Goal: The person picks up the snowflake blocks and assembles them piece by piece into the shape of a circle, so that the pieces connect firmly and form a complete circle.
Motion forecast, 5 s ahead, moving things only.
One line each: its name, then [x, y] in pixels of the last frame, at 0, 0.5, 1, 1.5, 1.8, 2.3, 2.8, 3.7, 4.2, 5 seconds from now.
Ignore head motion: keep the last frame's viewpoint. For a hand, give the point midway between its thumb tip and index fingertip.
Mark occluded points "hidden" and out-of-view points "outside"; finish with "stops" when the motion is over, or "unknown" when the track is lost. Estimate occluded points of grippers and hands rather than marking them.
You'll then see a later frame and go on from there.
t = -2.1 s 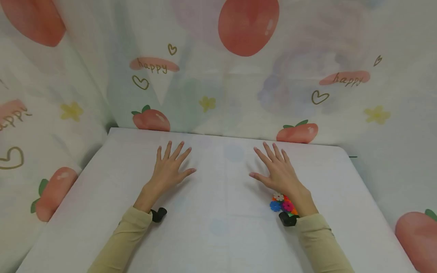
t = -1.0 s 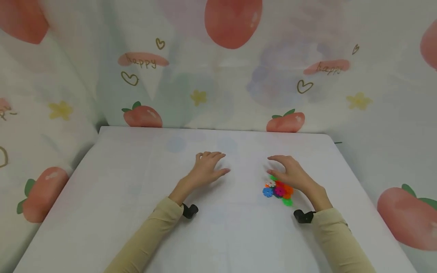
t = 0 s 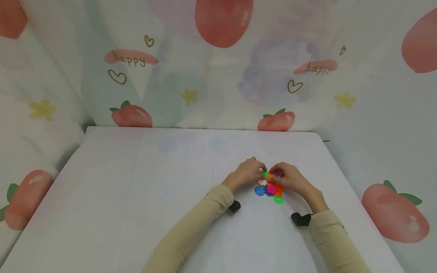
light green snowflake block: [266, 174] [235, 169] [206, 165] [203, 165] [203, 164] [204, 166] [206, 173] [201, 176] stops
orange snowflake block: [271, 177] [257, 172] [233, 165] [212, 163] [210, 163] [210, 166] [213, 168] [203, 169] stops
white snowflake block: [262, 182] [262, 182] [262, 182] [262, 182] [262, 182] [262, 182] [262, 182] [261, 182] [261, 182] [245, 176]
left hand: [272, 174] [243, 168] [214, 163] [210, 165] [210, 165] [212, 166] [217, 167] [210, 170] stops
right hand: [277, 176] [266, 170] [241, 163] [222, 160] [220, 160] [219, 162] [219, 163] [246, 174] [268, 179] [252, 174]

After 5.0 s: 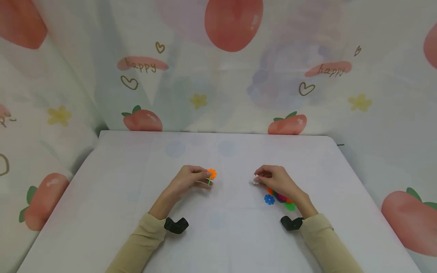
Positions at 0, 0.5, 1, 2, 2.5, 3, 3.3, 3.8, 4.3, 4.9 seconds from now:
white snowflake block: [255, 180] [232, 172] [219, 173] [216, 171] [211, 172] stops
orange snowflake block: [270, 191] [270, 191] [270, 191] [270, 191] [270, 191] [270, 191] [272, 189] [271, 189] [271, 182] [243, 173]
right hand: [263, 178] [241, 172] [228, 172] [226, 170] [249, 174] [274, 183] [278, 189] [277, 190] [273, 184] [250, 170]

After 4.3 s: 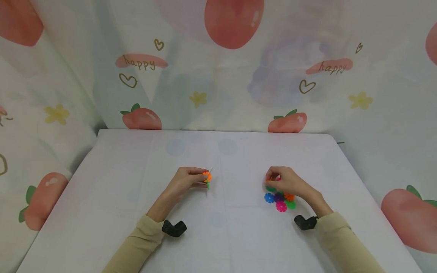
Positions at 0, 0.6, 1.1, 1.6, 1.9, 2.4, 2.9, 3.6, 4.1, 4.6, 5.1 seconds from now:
light green snowflake block: [208, 184] [208, 185] [209, 186] [208, 189] [209, 191] [213, 189] [214, 197] [211, 195] [211, 196] stops
orange snowflake block: [207, 177] [208, 177] [208, 178] [209, 180] [210, 181] [212, 182] [209, 189] stops
white snowflake block: [210, 171] [211, 171] [213, 172] [213, 174] [213, 176] [214, 175] [210, 181] [206, 179] [207, 181] stops
orange snowflake block: [271, 180] [243, 171] [223, 167] [217, 169] [217, 171] [216, 169] [211, 173] [207, 172] [208, 173] stops
dark green snowflake block: [272, 188] [272, 188] [272, 188] [272, 188] [272, 188] [272, 188] [272, 188] [272, 188] [270, 185] [264, 183] [243, 175]
right hand: [273, 183] [251, 168] [231, 164] [225, 166] [224, 167] [224, 166] [223, 169] [261, 179] [278, 185] [271, 183] [250, 175]

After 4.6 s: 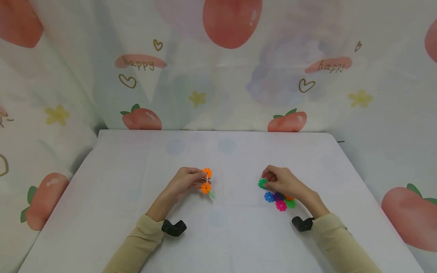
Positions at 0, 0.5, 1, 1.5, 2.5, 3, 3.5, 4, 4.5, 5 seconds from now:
light green snowflake block: [212, 195] [213, 197] [213, 196] [211, 198] [224, 194] stops
orange snowflake block: [206, 188] [207, 189] [207, 188] [207, 190] [216, 192] stops
dark green snowflake block: [263, 183] [241, 175] [224, 170] [215, 171] [209, 171] stops
blue snowflake block: [269, 197] [269, 197] [269, 197] [269, 197] [269, 197] [269, 197] [269, 197] [269, 196] [254, 186] [233, 171]
right hand: [271, 182] [250, 174] [232, 170] [225, 170] [225, 168] [251, 177] [270, 187] [274, 195] [260, 185] [238, 170]

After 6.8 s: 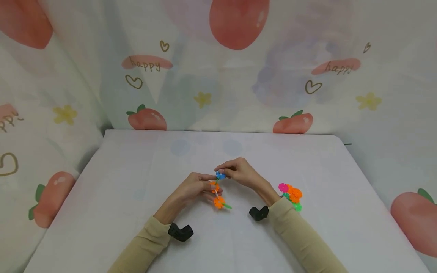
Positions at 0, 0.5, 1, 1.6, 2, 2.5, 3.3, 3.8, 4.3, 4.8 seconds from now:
light green snowflake block: [227, 206] [236, 198] [232, 197] [226, 199] [226, 198] [226, 200] [226, 205] [226, 208] [226, 209] [236, 203]
orange snowflake block: [219, 202] [228, 198] [223, 198] [218, 199] [217, 198] [218, 200] [216, 204] [216, 206] [217, 208] [230, 203]
orange snowflake block: [215, 187] [217, 187] [210, 188] [205, 189] [205, 188] [206, 189] [206, 191] [207, 192] [208, 194] [216, 196]
dark green snowflake block: [217, 180] [216, 180] [210, 181] [205, 182] [205, 180] [207, 182] [208, 184] [209, 185] [210, 187] [214, 188]
blue snowflake block: [221, 176] [216, 172] [209, 173] [205, 175] [204, 174] [207, 174] [210, 176] [211, 177] [211, 180] [213, 181]
pink snowflake block: [283, 187] [283, 187] [283, 187] [283, 187] [282, 187] [276, 183] [236, 171] [221, 173] [215, 176] [215, 175]
left hand: [225, 181] [228, 175] [220, 174] [215, 175] [214, 175] [216, 175] [218, 177] [219, 179] [219, 180] [222, 179]
right hand: [226, 170] [225, 168] [235, 169] [273, 180] [289, 185] [284, 184] [245, 170] [230, 172] [225, 174] [225, 172]

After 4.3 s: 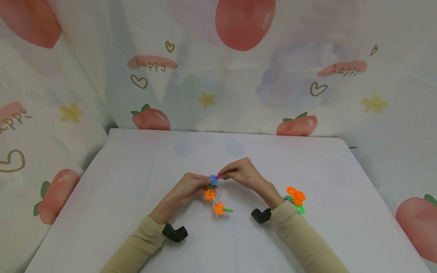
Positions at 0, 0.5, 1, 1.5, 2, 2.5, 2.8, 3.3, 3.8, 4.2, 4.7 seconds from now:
light green snowflake block: [229, 210] [239, 204] [235, 192] [234, 192] [234, 193] [234, 192] [234, 193] [234, 193] [233, 195] [232, 199] [238, 201]
orange snowflake block: [219, 209] [232, 205] [229, 196] [228, 196] [227, 196] [226, 197] [227, 196] [227, 196] [226, 198] [225, 201] [230, 204]
white snowflake block: [214, 202] [225, 201] [222, 195] [221, 194] [220, 194] [220, 195] [220, 195] [220, 194] [219, 196] [218, 199] [224, 200]
pink snowflake block: [218, 177] [218, 176] [210, 173] [209, 172] [209, 173] [209, 172] [210, 173] [209, 172] [211, 173] [209, 176] [217, 175]
orange snowflake block: [299, 196] [299, 196] [299, 196] [299, 196] [300, 198] [301, 199] [301, 198] [302, 199] [297, 198] [270, 185] [244, 173]
right hand: [228, 175] [228, 173] [260, 181] [295, 200] [301, 204] [302, 202] [303, 200] [306, 200] [302, 198] [279, 183] [251, 171]

